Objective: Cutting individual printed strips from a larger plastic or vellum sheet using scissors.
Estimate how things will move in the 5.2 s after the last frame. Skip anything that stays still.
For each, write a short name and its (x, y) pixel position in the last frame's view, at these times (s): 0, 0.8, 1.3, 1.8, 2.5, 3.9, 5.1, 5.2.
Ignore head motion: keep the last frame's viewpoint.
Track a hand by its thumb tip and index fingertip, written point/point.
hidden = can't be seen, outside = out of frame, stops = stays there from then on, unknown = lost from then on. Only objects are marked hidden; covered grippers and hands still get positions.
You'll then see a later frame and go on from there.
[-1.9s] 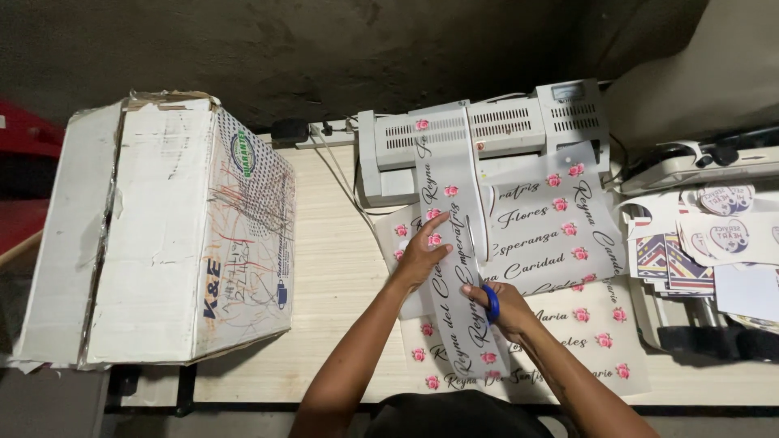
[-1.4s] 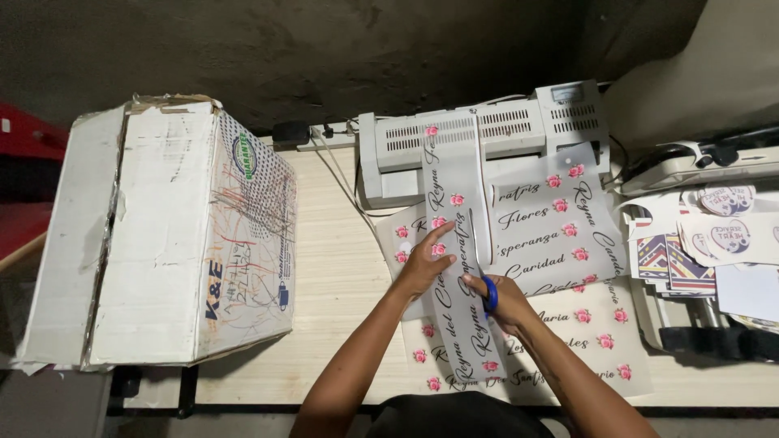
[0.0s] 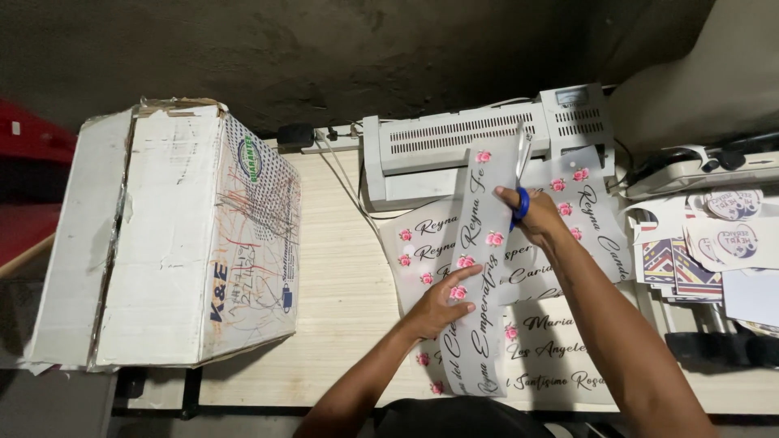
blue-handled scissors: (520, 191) (570, 152) (505, 251) (604, 123) (531, 227) (481, 287) (483, 280) (482, 280)
translucent strip printed Reyna del Cielo: (477, 280) (480, 263) (464, 269) (512, 246) (471, 229) (448, 215) (443, 223) (443, 224)
left hand: (475, 310)/(481, 269) (460, 270)/(466, 242) (455, 237)/(435, 188) (483, 349)/(489, 314) (465, 233)/(444, 196) (463, 229)/(452, 187) (469, 261)/(460, 212) (471, 263)/(462, 214)
right hand: (500, 189)/(498, 198) (540, 163)/(539, 167) (483, 267)/(486, 251) (557, 137)/(561, 141) (495, 247)/(506, 253) (467, 310)/(472, 311) (466, 296)/(474, 303) (466, 294)/(474, 303)

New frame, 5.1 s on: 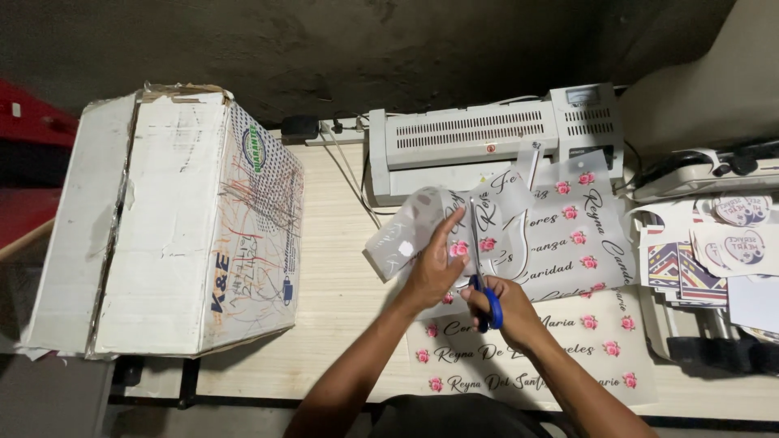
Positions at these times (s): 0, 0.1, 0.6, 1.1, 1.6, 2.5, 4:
blue-handled scissors: (480, 277) (479, 277) (472, 294) (476, 298) (478, 287) stops
translucent strip printed Reyna del Cielo: (441, 219) (441, 220) (441, 217) (444, 227) (447, 228) (453, 235) (457, 238)
left hand: (466, 258)/(458, 208) (468, 259)/(460, 210) (453, 232)/(446, 190) (460, 254)/(449, 206) (464, 265)/(454, 219) (459, 246)/(451, 202) (455, 243)/(455, 205)
right hand: (463, 293)/(470, 300) (462, 290)/(470, 299) (459, 312)/(467, 318) (459, 308)/(469, 318) (458, 297)/(467, 311) (457, 306)/(464, 316) (460, 304)/(467, 312)

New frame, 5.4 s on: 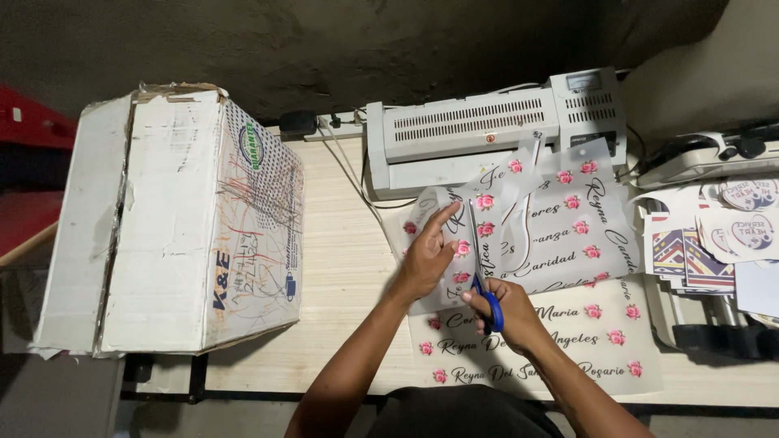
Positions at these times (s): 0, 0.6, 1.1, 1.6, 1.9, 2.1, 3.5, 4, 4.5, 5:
translucent strip printed Reyna del Cielo: (463, 231) (462, 237) (463, 240) (465, 237) (457, 243) (462, 243) (467, 246) (463, 253) (459, 259) (459, 266)
left hand: (458, 247)/(458, 204) (454, 220)/(457, 192) (461, 240)/(464, 201) (468, 254)/(471, 213) (458, 221)/(460, 189) (466, 234)/(464, 190) (462, 232)/(461, 186) (463, 243)/(460, 197) (456, 231)/(458, 197) (463, 238)/(464, 192)

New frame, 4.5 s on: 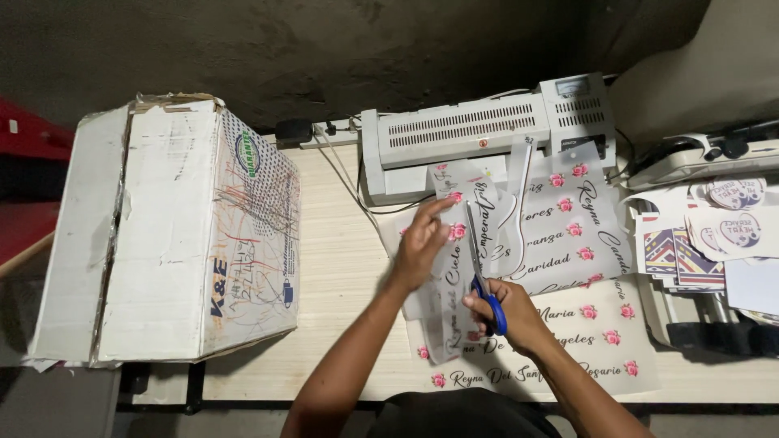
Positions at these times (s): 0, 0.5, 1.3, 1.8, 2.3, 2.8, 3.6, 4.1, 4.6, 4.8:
translucent strip printed Reyna del Cielo: (455, 262) (455, 268) (454, 274) (448, 274) (452, 280) (454, 283) (444, 287) (445, 290) (438, 297) (436, 297)
left hand: (452, 234)/(453, 200) (459, 241)/(459, 195) (463, 251)/(464, 208) (455, 224)/(452, 184) (462, 238)/(465, 197) (462, 239)/(465, 202) (466, 241)/(469, 199) (466, 230)/(465, 191) stops
right hand: (466, 298)/(473, 305) (469, 296)/(475, 301) (466, 283)/(475, 295) (464, 301)/(473, 308) (465, 290)/(474, 297) stops

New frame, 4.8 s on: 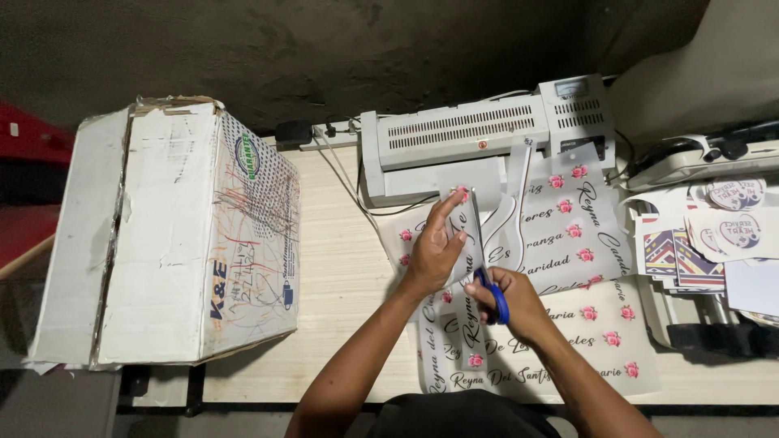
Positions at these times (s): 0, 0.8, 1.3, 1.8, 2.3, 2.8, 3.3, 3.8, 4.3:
blue-handled scissors: (486, 271) (508, 243) (527, 217) (651, 192) (662, 201) (619, 209) (540, 306) (530, 297) (528, 298)
translucent strip printed Reyna del Cielo: (436, 298) (441, 302) (444, 308) (427, 297) (442, 305) (446, 293) (454, 294) (453, 301) (454, 305)
short translucent strip printed Reyna Fe: hidden hidden hidden (557, 220) (563, 225) (541, 210) (518, 202) (518, 208) (504, 220)
left hand: (466, 237)/(462, 193) (459, 231)/(453, 183) (494, 256)/(474, 191) (444, 282)/(450, 264) (462, 282)/(473, 255) (468, 266)/(485, 242) (463, 258)/(491, 212) (468, 270)/(501, 221) (475, 271)/(485, 218)
right hand: (468, 286)/(476, 292) (485, 256)/(490, 263) (498, 237)/(503, 237) (611, 191)/(620, 191) (620, 206)/(623, 205) (595, 208)/(597, 206) (540, 343)/(546, 330) (526, 327)/(540, 323) (526, 335)/(538, 325)

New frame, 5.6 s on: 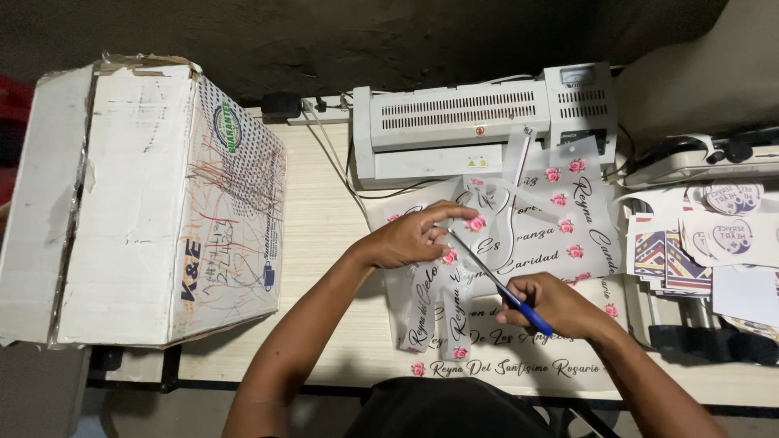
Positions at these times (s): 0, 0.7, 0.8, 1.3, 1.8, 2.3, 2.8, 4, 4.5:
blue-handled scissors: (504, 290) (598, 186) (603, 181) (577, 152) (533, 106) (543, 89) (485, 232) (612, 156) (620, 149)
translucent strip printed Reyna del Cielo: (424, 290) (400, 288) (392, 283) (383, 249) (369, 195) (376, 209) (430, 242) (497, 223) (503, 210)
short translucent strip printed Reyna Fe: (477, 204) (504, 211) (494, 206) (467, 181) (444, 118) (457, 108) (447, 109) stops
left hand: (441, 255)/(475, 216) (413, 262)/(440, 244) (400, 252)/(425, 237) (377, 213)/(404, 204) (371, 142)/(384, 122) (377, 176)/(385, 148) (442, 239)/(450, 205) (429, 296)/(445, 270) (409, 295)/(440, 265)
right hand: (498, 321)/(515, 315) (559, 190)/(566, 189) (561, 187)/(570, 187) (546, 162)/(556, 156) (514, 116)/(520, 117) (526, 101)/(536, 105) (459, 261)/(469, 240) (567, 159)/(584, 155) (578, 145)/(594, 143)

